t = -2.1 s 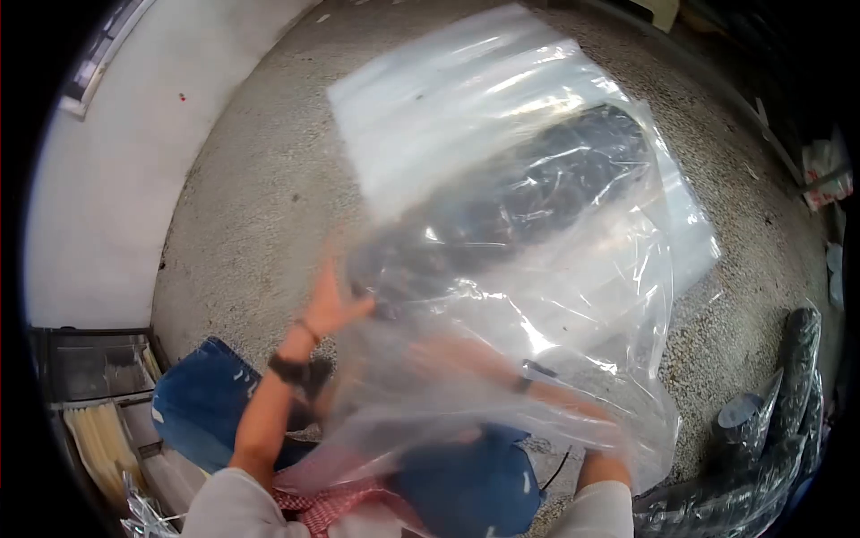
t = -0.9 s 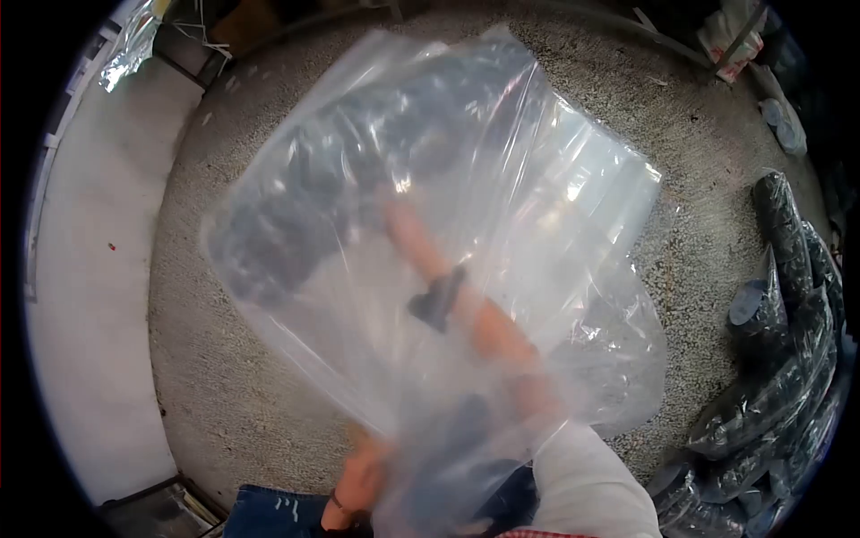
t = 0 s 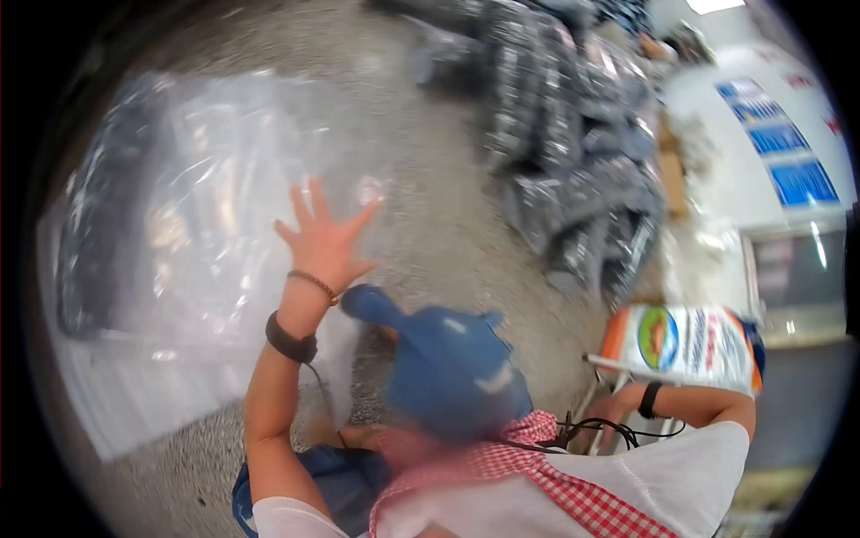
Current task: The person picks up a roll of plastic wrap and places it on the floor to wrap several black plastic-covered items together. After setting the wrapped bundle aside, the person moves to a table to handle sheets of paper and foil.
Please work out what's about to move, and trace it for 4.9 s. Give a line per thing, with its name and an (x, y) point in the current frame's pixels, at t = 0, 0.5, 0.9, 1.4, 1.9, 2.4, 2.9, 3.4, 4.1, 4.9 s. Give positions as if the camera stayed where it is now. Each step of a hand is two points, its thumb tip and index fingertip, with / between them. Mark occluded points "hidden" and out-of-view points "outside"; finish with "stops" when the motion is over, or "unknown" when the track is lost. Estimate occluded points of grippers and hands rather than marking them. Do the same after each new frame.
large clear plastic bag: (215, 215) (215, 215) (238, 221) (247, 218) (242, 211) (237, 209) (221, 209) (212, 238) (255, 200) (275, 176)
plastic-wrapped stack of black spools: (578, 195) (578, 195) (592, 204) (520, 294) (539, 239) (345, 231) (243, 195) (152, 222) (174, 200) (174, 200)
plastic-wrapped stack of black spools: (511, 87) (511, 87) (511, 87) (511, 87) (511, 87) (511, 87) (511, 87) (511, 87) (511, 87) (517, 126)
left hand: (374, 266)/(376, 203) (342, 278)/(351, 246) (288, 275)/(304, 244) (278, 235)/(286, 201) (296, 199)/(280, 184) (308, 183)/(312, 165) (323, 326)/(272, 349) (367, 363)/(359, 359) (276, 343)/(263, 337) (367, 264)/(372, 228)
right hand: (599, 449)/(578, 440) (568, 359)/(570, 363) (540, 258)/(541, 259) (527, 310)/(544, 296) (567, 252)/(564, 258) (340, 172)/(343, 184) (316, 188)/(312, 192) (158, 344)/(152, 346) (266, 239)/(255, 237) (546, 201)/(552, 204)

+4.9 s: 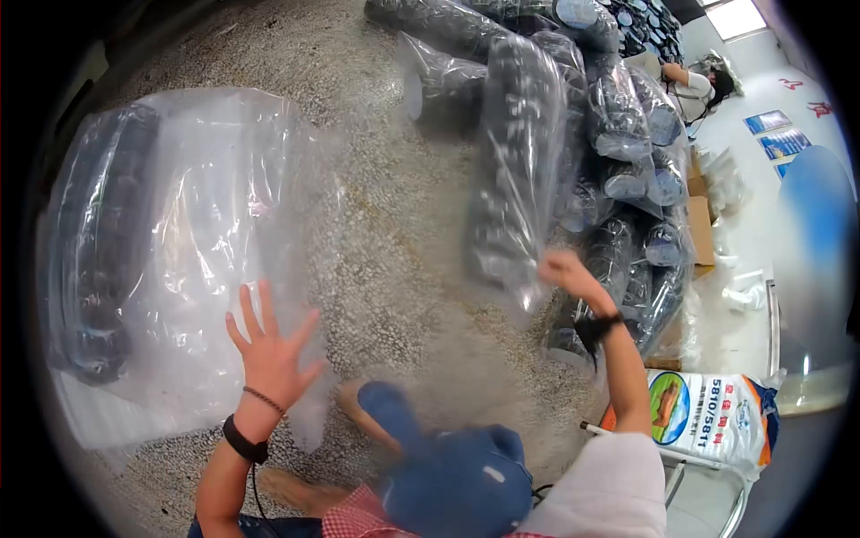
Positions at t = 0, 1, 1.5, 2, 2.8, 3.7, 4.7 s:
large clear plastic bag: (188, 249) (168, 264) (147, 277) (170, 278) (202, 245) (199, 244) (155, 274)
plastic-wrapped stack of black spools: (517, 168) (399, 299) (227, 256) (175, 275) (157, 260) stops
plastic-wrapped stack of black spools: (568, 114) (568, 114) (568, 114) (568, 114) (539, 120) (517, 315) (329, 372)
left hand: (291, 351)/(296, 311) (187, 296)/(176, 253) (282, 332)/(249, 297) (338, 397)/(331, 389) (163, 298)/(163, 267) (213, 311)/(226, 274) (228, 253)/(214, 241)
right hand: (541, 271)/(549, 273) (460, 327)/(472, 325) (242, 170)/(238, 175) (224, 348)/(220, 349) (537, 181)/(562, 179) (493, 316)/(518, 277) (399, 342)/(406, 337)

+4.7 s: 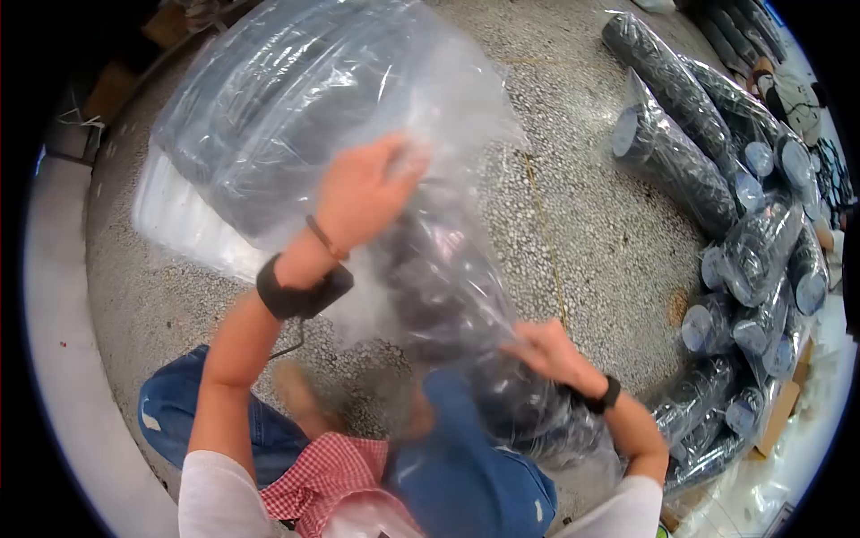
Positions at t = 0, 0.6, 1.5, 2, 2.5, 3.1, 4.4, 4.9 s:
large clear plastic bag: (329, 134) (323, 138) (317, 165) (262, 179) (202, 216) (139, 355) hidden hidden
plastic-wrapped stack of black spools: (235, 67) (235, 67) (235, 67) (218, 67) (221, 69) hidden hidden hidden
plastic-wrapped stack of black spools: (275, 94) (275, 94) (275, 94) (240, 100) (239, 108) hidden hidden hidden
plastic-wrapped stack of black spools: (316, 141) (316, 141) (316, 141) (272, 154) (266, 164) hidden hidden hidden
plastic-wrapped stack of black spools: (477, 330) (447, 207) (343, 207) (332, 225) (296, 242) hidden hidden hidden
plastic-wrapped stack of black spools: (692, 397) (692, 397) (692, 397) (692, 397) (692, 397) (692, 397) hidden (604, 387)
left hand: (417, 163)/(407, 144) (360, 279)/(353, 265) (267, 406)/(278, 391) unknown
right hand: (509, 345)/(516, 344) (502, 240)/(481, 245) (331, 339)/(314, 321) (480, 188)/(479, 154) (434, 208)/(429, 202) (235, 305)/(233, 302) unknown

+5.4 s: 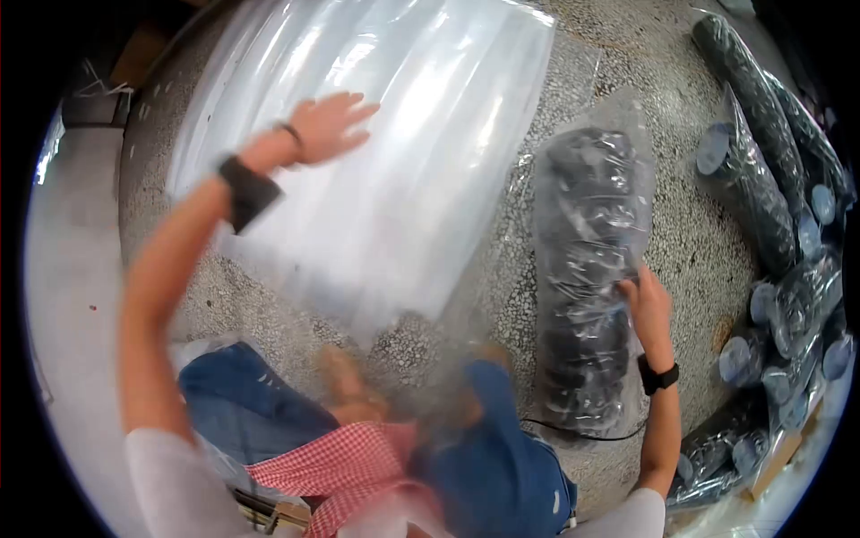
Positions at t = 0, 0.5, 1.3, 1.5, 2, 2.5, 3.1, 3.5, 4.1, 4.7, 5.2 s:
large clear plastic bag: (370, 155) (370, 155) (380, 160) (377, 169) (371, 169) (352, 173) (233, 93) (366, 96) (452, 141) (478, 132) (456, 132)
plastic-wrapped stack of black spools: (591, 276) (693, 290) (675, 300) (675, 300) (675, 300) (675, 300) (675, 300) (675, 300) (691, 363) (538, 295) (480, 183)
left hand: (360, 135)/(373, 106) (459, 238)/(439, 197) (385, 200)/(381, 198) (404, 209)/(396, 195) (304, 190)/(309, 194) (249, 320)/(252, 298) unknown
right hand: (623, 287)/(637, 265) (737, 360)/(733, 364) (434, 190)/(441, 188) (424, 193)/(430, 197) (442, 204)/(452, 209) (391, 124)/(386, 124) unknown

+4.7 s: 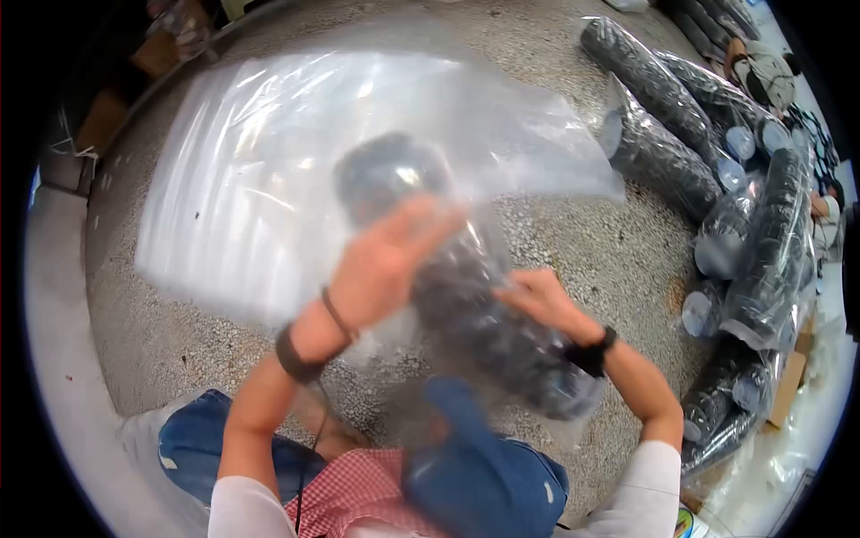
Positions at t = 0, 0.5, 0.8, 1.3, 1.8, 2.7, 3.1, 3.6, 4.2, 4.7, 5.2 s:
large clear plastic bag: (396, 168) (365, 171) (395, 158) (379, 145) (344, 221) (395, 202) (419, 224) (419, 209) (390, 138) (378, 151) (352, 177)
plastic-wrapped stack of black spools: (464, 276) (402, 206) (390, 145) (361, 120) (348, 169) (367, 121) (388, 118) (395, 106) (291, 67) (265, 95) (265, 95)
plastic-wrapped stack of black spools: (769, 249) (769, 249) (769, 249) (769, 249) (769, 249) (769, 249) (769, 249) (769, 249) (769, 249) (682, 172) (679, 315)
left hand: (394, 240)/(449, 196) (315, 273)/(316, 277) (347, 319)/(347, 313) (345, 307)/(347, 310) outside (597, 311)/(585, 310) (334, 235)/(283, 213) (354, 304)/(358, 298) (249, 295)/(235, 274) (340, 262)/(316, 213) (393, 308)/(415, 295)
right hand: (502, 296)/(505, 295) (436, 146)/(429, 141) (447, 94)/(451, 96) (340, 217)/(333, 202) (226, 260)/(214, 248) (460, 125)/(506, 122) (443, 233)/(444, 204) (307, 183)/(293, 155) (317, 117)/(315, 85) (638, 238)/(653, 236) (698, 319)/(686, 325)

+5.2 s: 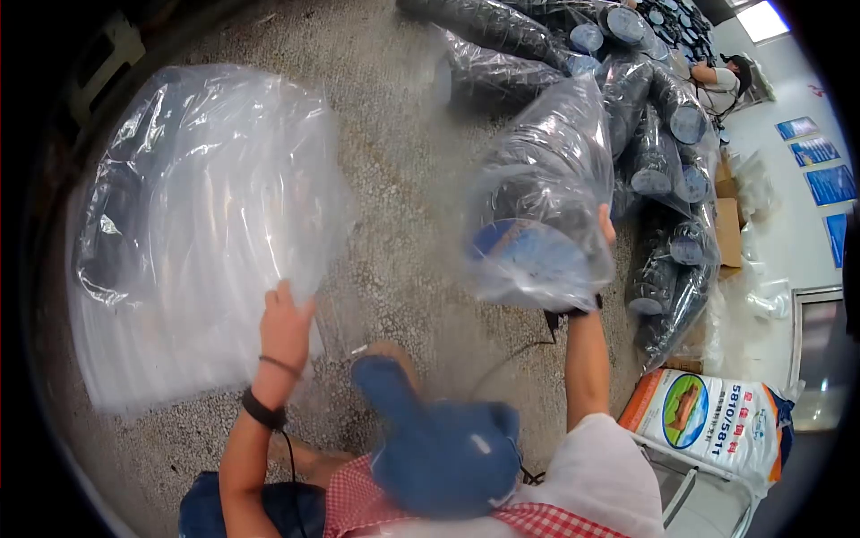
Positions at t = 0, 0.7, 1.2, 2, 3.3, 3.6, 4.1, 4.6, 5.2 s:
large clear plastic bag: (215, 222) (203, 246) (186, 250) (203, 237) (210, 265) (249, 229) (229, 187) (229, 187) (208, 216)
plastic-wrapped stack of black spools: (544, 202) (416, 299) (253, 199) (193, 217) (184, 266) (186, 226) (147, 206) stops
plastic-wrapped stack of black spools: (494, 74) (494, 74) (494, 74) (494, 74) (494, 74) (494, 74) (507, 78) (523, 153) (484, 248)
left hand: (295, 319)/(308, 299) (211, 309)/(210, 222) (363, 349)/(387, 247) (262, 342)/(236, 342) (354, 449)/(352, 449) (191, 306)/(195, 275) (209, 243)/(195, 206) (354, 276)/(351, 233) (273, 217)/(268, 206)
right hand: (587, 202)/(577, 213) (493, 293)/(496, 295) (276, 127)/(270, 116) (243, 302)/(234, 295) (191, 306)/(197, 298) (345, 231)/(342, 225) (440, 65)/(468, 48) (521, 198)/(524, 202) (528, 250)/(534, 239)

